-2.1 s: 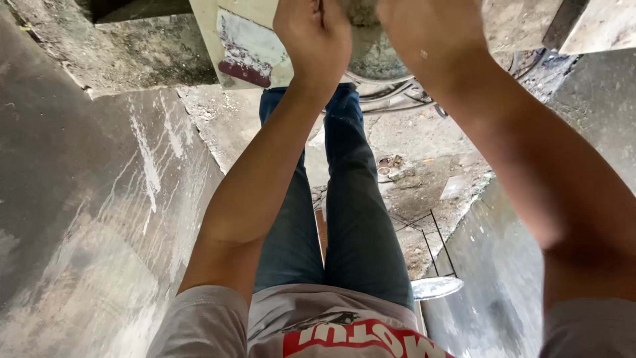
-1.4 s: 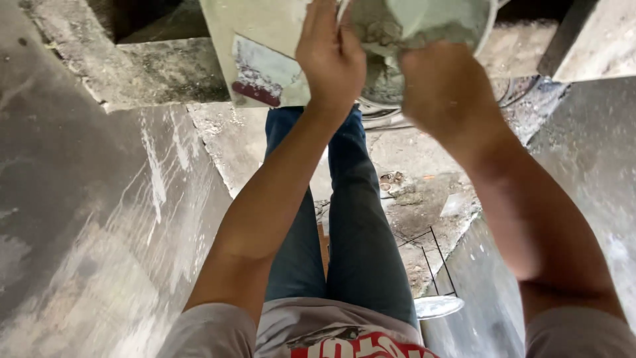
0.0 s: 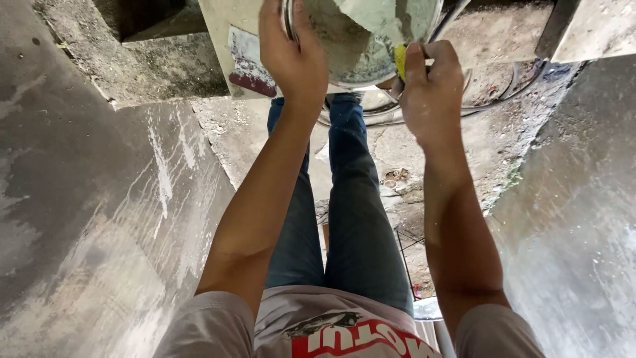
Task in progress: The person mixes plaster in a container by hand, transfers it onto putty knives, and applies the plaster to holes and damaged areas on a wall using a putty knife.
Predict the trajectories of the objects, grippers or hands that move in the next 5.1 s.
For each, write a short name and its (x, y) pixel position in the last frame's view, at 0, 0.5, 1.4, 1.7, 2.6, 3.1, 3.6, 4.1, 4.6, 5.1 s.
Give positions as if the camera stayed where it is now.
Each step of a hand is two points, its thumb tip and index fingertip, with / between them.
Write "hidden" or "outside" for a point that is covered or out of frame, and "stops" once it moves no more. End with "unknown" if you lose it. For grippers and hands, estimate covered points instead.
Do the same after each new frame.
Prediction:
putty knife with yellow and black handle: (396, 42) (386, 68) (364, 83) (355, 81) (354, 92) (346, 96) (339, 94) (335, 97) (336, 96) (341, 93)
dark red tin can: hidden (408, 78) (394, 72) (398, 76) (448, 88) (449, 52) (439, 53) (435, 56) (438, 62) (436, 96)
left hand: (299, 6)/outside (342, 90)/(364, 95) (361, 101)/(361, 113) (353, 103)/(352, 114) (348, 130)/(347, 131) (340, 134)/(340, 128) (335, 132)/(337, 126) (330, 134)/(330, 129) (329, 132)/(330, 125) (334, 128)/(337, 121)
right hand: (413, 46)/(410, 58) (397, 93)/(390, 100) (368, 84)/(411, 56) (371, 83)/(415, 65) (403, 94)/(489, 94) (400, 65)/(479, 54) (389, 72)/(455, 58) (386, 69)/(446, 61) (398, 75)/(470, 61) (415, 102)/(470, 107)

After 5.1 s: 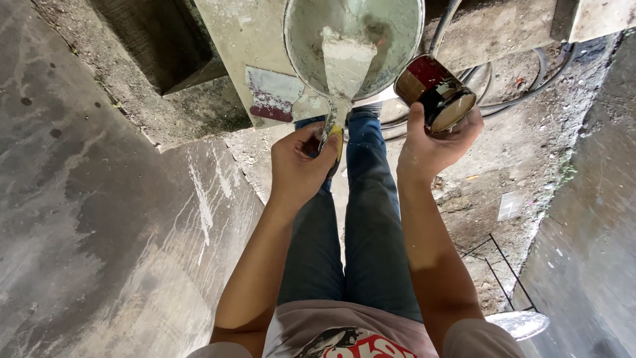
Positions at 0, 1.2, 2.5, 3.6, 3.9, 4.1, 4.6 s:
white plaster bucket: (354, 33) (354, 33) (352, 31) (362, 43) (363, 43) (363, 45) (371, 53)
putty knife with yellow and black handle: (339, 105) (379, 126) (404, 68) (376, 57) (371, 55) hidden hidden
dark red tin can: (435, 94) (409, 76) (409, 86) hidden hidden hidden hidden
left hand: (337, 138)/(339, 131) (377, 164)/(375, 144) (310, 61)/(281, 44) (315, 73)/(308, 36) (314, 73)/(307, 34) (314, 77)/(304, 43) (320, 70)/(315, 40)
right hand: (415, 104)/(472, 100) (413, 73)/(425, 63) (413, 96)/(422, 89) (378, 52)/(386, 45) (365, 86)/(366, 85) (381, 75)/(387, 78) (361, 69)/(361, 78)

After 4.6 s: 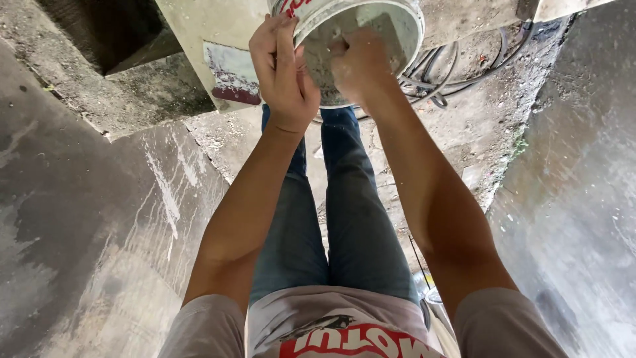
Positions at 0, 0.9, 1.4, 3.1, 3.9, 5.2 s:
white plaster bucket: (353, 35) (344, 34) (344, 31) (316, 7) (300, 12) outside
left hand: (296, 53)/(290, 18) (277, 28)/(268, 3) (275, 38)/(264, 10) (238, 5)/outside outside (214, 4)/outside
right hand: (338, 51)/(338, 59) (349, 45)/(349, 40) (362, 47)/(362, 20) (304, 25)/(310, 12) (315, 11)/(310, 8) (305, 22)/(314, 12)

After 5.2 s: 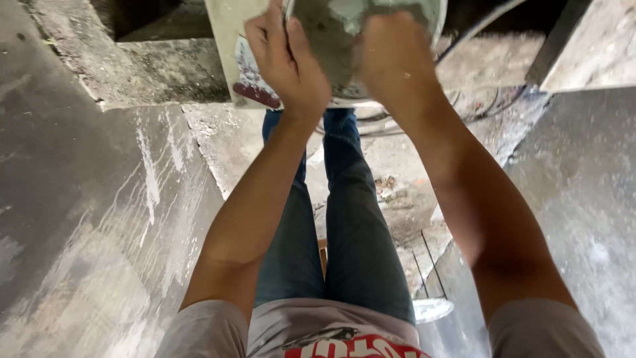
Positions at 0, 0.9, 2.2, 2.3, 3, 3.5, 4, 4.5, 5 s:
white plaster bucket: (360, 25) (362, 17) (364, 15) (364, 11) (364, 18) (361, 31) (362, 46) (363, 62) (363, 62)
putty knife with yellow and black handle: hidden (356, 29) (363, 39) (361, 39) (349, 40) (342, 40) (385, 48) (370, 100) (363, 115)
left hand: (291, 21)/outside (283, 34)/outside (282, 24)/outside (285, 29)/outside (287, 37)/(281, 2) (285, 44)/(280, 16) unknown
right hand: (359, 50)/(369, 42) (363, 63)/(369, 54) (368, 61)/(384, 47) (359, 67)/(372, 56) (355, 60)/(369, 37) (366, 40)/(373, 33) (391, 33)/(393, 41) (393, 105)/(370, 120) (382, 126)/(354, 147)

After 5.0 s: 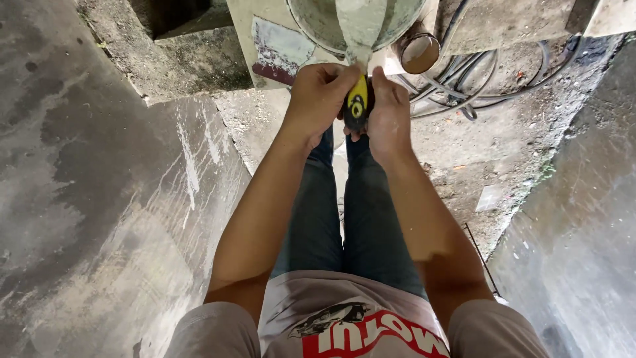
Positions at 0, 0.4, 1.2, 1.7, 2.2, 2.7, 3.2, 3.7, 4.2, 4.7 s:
putty knife with yellow and black handle: (360, 58) (344, 54) (319, 76) (266, 92) (240, 106) (234, 115) (244, 111) (277, 104) (319, 90) (315, 95)
wide scraper with maroon grip: (279, 51) (279, 51) (279, 51) (279, 51) (299, 50) (298, 42) (318, 65) (385, 72) (354, 83) (338, 67)
left hand: (356, 66)/(357, 94) (343, 66)/(337, 89) (314, 97)/(325, 93) (266, 119)/(280, 111) (241, 126)/(253, 119) (235, 131)/(250, 129) (245, 131)/(260, 130) (277, 127)/(283, 113) (324, 119)/(316, 101) (321, 121)/(314, 104)
right hand: (380, 68)/(355, 95) (373, 79)/(357, 91) (339, 79)/(333, 78) (292, 94)/(290, 86) (275, 92)/(281, 60) (285, 83)/(281, 48) (321, 85)/(319, 76) (397, 118)/(404, 103) (388, 114)/(383, 97) (361, 95)/(358, 77)

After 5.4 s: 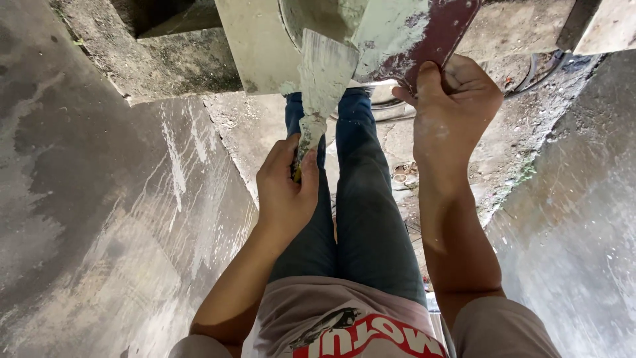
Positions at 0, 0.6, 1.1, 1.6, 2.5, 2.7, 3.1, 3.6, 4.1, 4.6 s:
putty knife with yellow and black handle: (314, 119) (300, 82) (324, 109) (328, 118) (319, 130) (313, 147) (351, 125) (339, 105) (315, 103) (314, 104)
wide scraper with maroon grip: (412, 35) (368, 102) (361, 119) (364, 75) (413, 37) (426, 34) (398, 59) (408, 74) (414, 52) (366, 69)
left hand: (311, 153)/(305, 137) (299, 105)/(315, 108) (306, 121)/(327, 167) (314, 132)/(329, 156) (309, 148)/(323, 167) (312, 169)/(325, 180) (348, 145)/(359, 158) (326, 123)/(342, 145) (314, 126)/(325, 140) (325, 136)/(325, 138)
right hand: (427, 62)/(417, 63) (390, 141)/(405, 145) (362, 162)/(390, 152) (371, 132)/(382, 124) (407, 74)/(409, 78) (437, 70)/(431, 66) (418, 99)/(409, 99) (434, 117)/(422, 107) (407, 103)/(406, 92) (367, 119)/(372, 112)

